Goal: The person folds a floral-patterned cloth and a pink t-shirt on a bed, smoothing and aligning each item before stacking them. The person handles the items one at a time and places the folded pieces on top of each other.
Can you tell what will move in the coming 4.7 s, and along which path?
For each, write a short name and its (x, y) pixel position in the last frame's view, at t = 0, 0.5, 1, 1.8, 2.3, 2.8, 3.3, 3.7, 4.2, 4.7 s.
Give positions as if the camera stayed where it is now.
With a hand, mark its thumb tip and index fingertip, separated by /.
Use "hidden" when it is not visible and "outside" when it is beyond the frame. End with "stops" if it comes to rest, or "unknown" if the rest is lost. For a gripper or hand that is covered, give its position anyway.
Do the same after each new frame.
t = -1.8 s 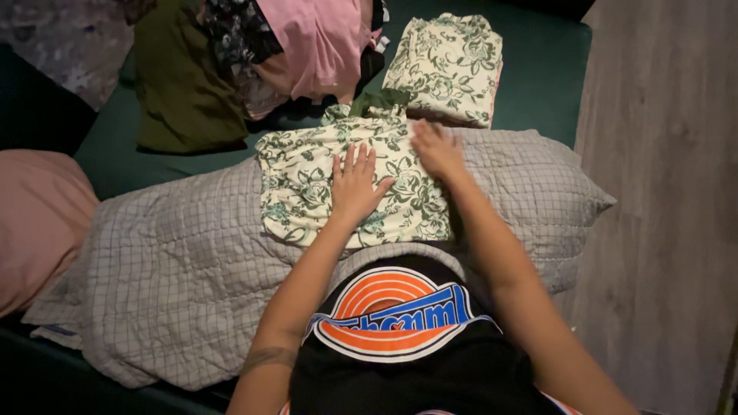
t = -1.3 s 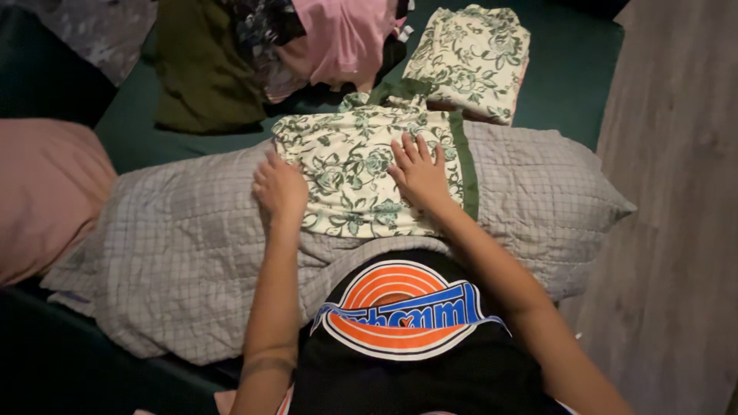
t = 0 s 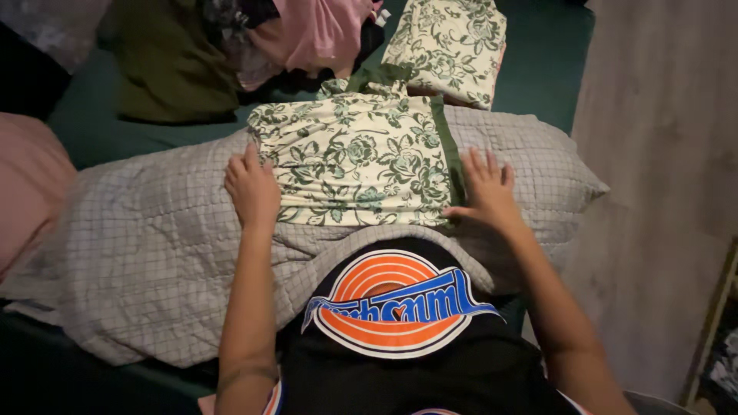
cream and green floral shorts with green trim: (355, 159) (356, 154) (361, 221) (367, 218) (364, 215) (362, 214) (366, 206) (357, 206) (364, 213) (367, 213)
left hand: (274, 163)/(257, 148) (280, 202)/(282, 197) (247, 298)/(260, 293) (269, 167)/(261, 169) (268, 181)/(257, 164) (261, 233)/(262, 207) (250, 193)/(250, 178) (253, 168)/(250, 159) (331, 160)/(321, 131) (350, 193)/(311, 146)
right hand: (445, 216)/(467, 154) (463, 220)/(451, 198) (538, 317)/(509, 300) (443, 157)/(447, 159) (438, 117)/(442, 113) (444, 88)/(445, 87) (481, 81)/(486, 79) (413, 79)/(419, 77) (353, 145)/(350, 115) (424, 128)/(422, 116)

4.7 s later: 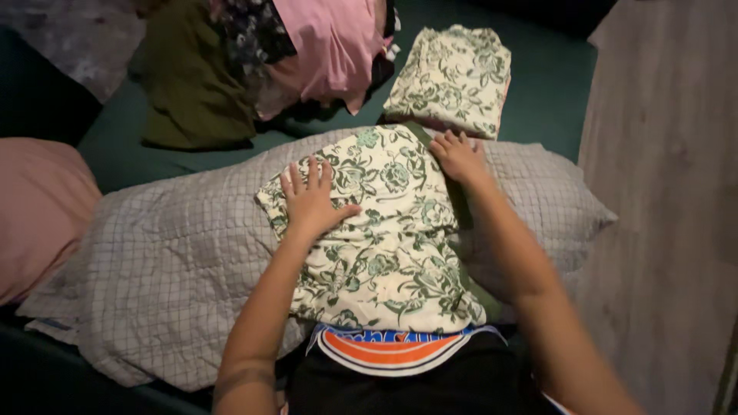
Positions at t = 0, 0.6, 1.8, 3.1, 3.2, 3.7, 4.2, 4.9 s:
cream and green floral shorts with green trim: (375, 231) (375, 225) (366, 224) (373, 221) (371, 219) (372, 217) stops
left hand: (359, 210)/(324, 163) (352, 193)/(326, 157) (390, 231)/(376, 177) (425, 216)/(427, 180) (423, 216)/(426, 181) (425, 217)/(426, 178) (431, 218)/(433, 177) (403, 113)/(396, 114)
right hand: (434, 149)/(432, 138) (440, 158)/(439, 141) (396, 209)/(398, 174) (457, 192)/(464, 192) (461, 186)/(468, 187) (466, 186)/(471, 189) (469, 204)/(481, 206) (476, 213)/(487, 213)

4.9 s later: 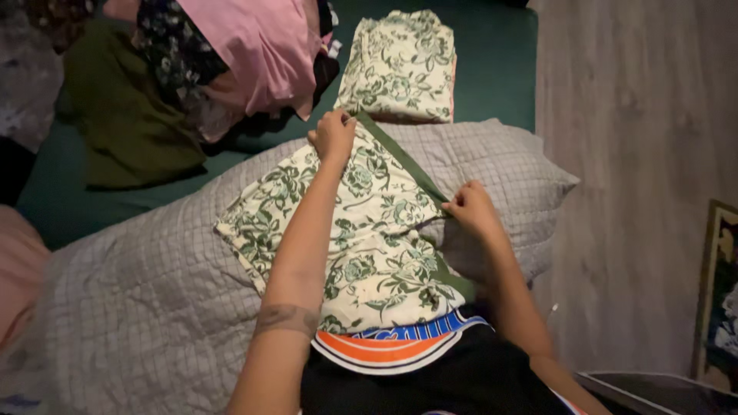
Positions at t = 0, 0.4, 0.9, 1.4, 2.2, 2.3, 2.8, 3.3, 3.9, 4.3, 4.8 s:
cream and green floral shorts with green trim: (346, 226) (346, 230) (337, 228) (343, 241) (346, 242) (346, 240) (339, 245) (343, 229) (339, 207) (336, 211) (318, 146)
left hand: (355, 120)/(349, 122) (345, 179)/(331, 155) (333, 200)/(311, 172) (305, 204)/(281, 181) (359, 233)/(329, 187) (357, 233)/(331, 187) (307, 378)/(324, 338) (291, 314)/(302, 295) (243, 225)/(231, 221) (244, 230)/(237, 231) (174, 189)/(167, 192)
right hand: (444, 208)/(455, 207) (368, 178)/(361, 150) (382, 148)/(381, 128) (349, 172)/(340, 157) (402, 192)/(398, 164) (414, 183)/(416, 157) (466, 325)/(441, 288) (476, 202)/(471, 181) (378, 127)/(381, 115) (367, 139)/(369, 128) (432, 63)/(433, 47)

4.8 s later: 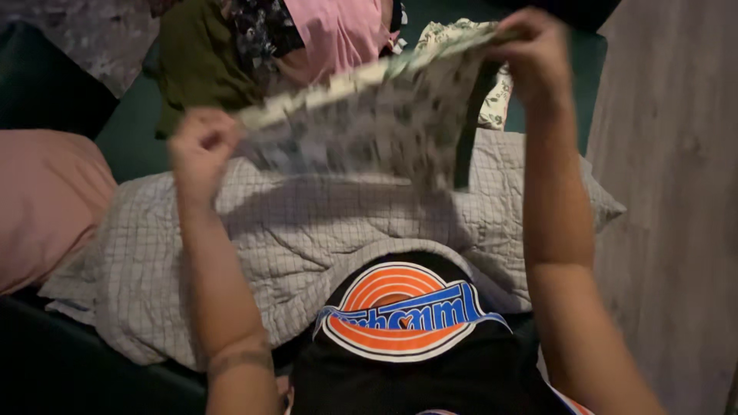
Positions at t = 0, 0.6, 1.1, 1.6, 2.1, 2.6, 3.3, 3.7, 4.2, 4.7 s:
cream and green floral shorts with green trim: (375, 115) (379, 185) (380, 147) (364, 140) (368, 188) (364, 185) (360, 188) stops
left hand: (239, 134)/(233, 136) (283, 225)/(293, 219) (264, 146)/(272, 143) (239, 183)/(249, 172) (319, 199)/(334, 183) (385, 183)/(374, 153) (391, 185)/(374, 154) (384, 190)/(369, 162) (255, 198)/(212, 184) (354, 177)/(345, 153)
right hand: (496, 53)/(501, 36) (477, 229)/(465, 219) (513, 126)/(506, 114) (482, 170)/(486, 170) (439, 185)/(432, 178) (418, 159)/(414, 136) (410, 150)/(407, 126) (373, 167)/(369, 143) stops

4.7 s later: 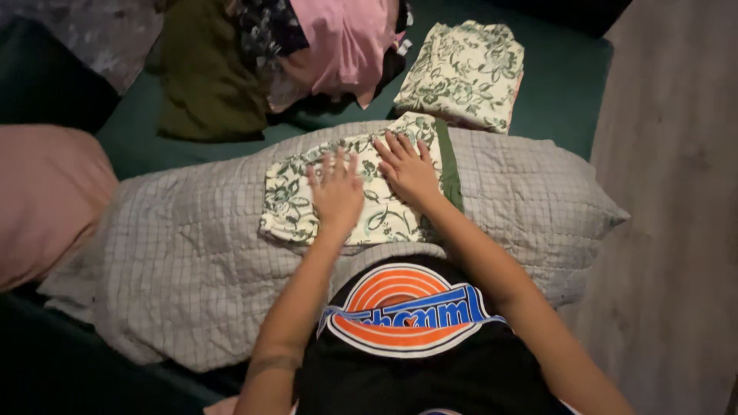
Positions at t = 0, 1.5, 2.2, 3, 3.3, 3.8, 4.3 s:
cream and green floral shorts with green trim: (363, 187) (362, 188) (365, 179) (365, 184) (366, 184) (380, 180) (373, 188)
left hand: (360, 179)/(352, 154) (386, 199)/(377, 168) (416, 242)/(400, 185) (418, 244)/(401, 184) (418, 239)/(403, 178) (331, 166)/(320, 148) (346, 165)/(339, 141)
right hand: (381, 164)/(377, 140) (402, 239)/(392, 182) (382, 195)/(378, 156) (399, 189)/(389, 161) (422, 143)/(419, 119) (436, 123)/(434, 109) (443, 137)/(446, 137)

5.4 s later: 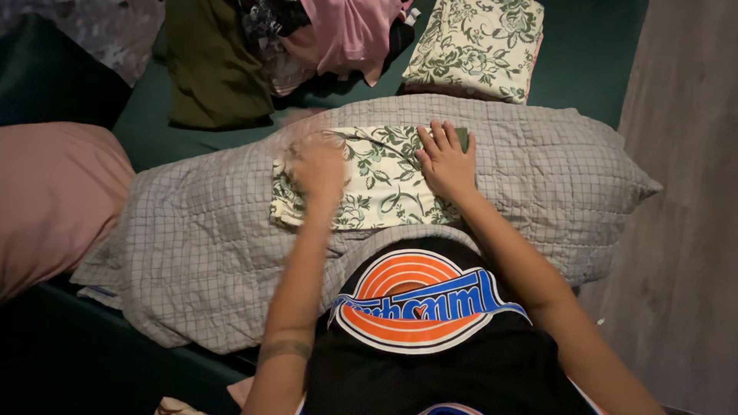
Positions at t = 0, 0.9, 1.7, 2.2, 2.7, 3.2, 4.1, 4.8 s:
cream and green floral shorts with green trim: (374, 178) (369, 180) (365, 179) (314, 182) (318, 180) (377, 170) (401, 171) (401, 171)
left hand: (328, 156)/(318, 159) (412, 168)/(413, 137) (421, 163)/(421, 144) (283, 190)/(277, 161) (302, 180)/(290, 164) (423, 202)/(429, 176) (374, 169)/(367, 139) (380, 170)/(374, 141)
right hand: (420, 154)/(422, 128) (438, 154)/(461, 120) (435, 160)/(440, 132) (341, 160)/(331, 146) (351, 138)/(353, 124) (427, 123)/(424, 118) (435, 149)/(438, 123) (428, 169)/(436, 137)

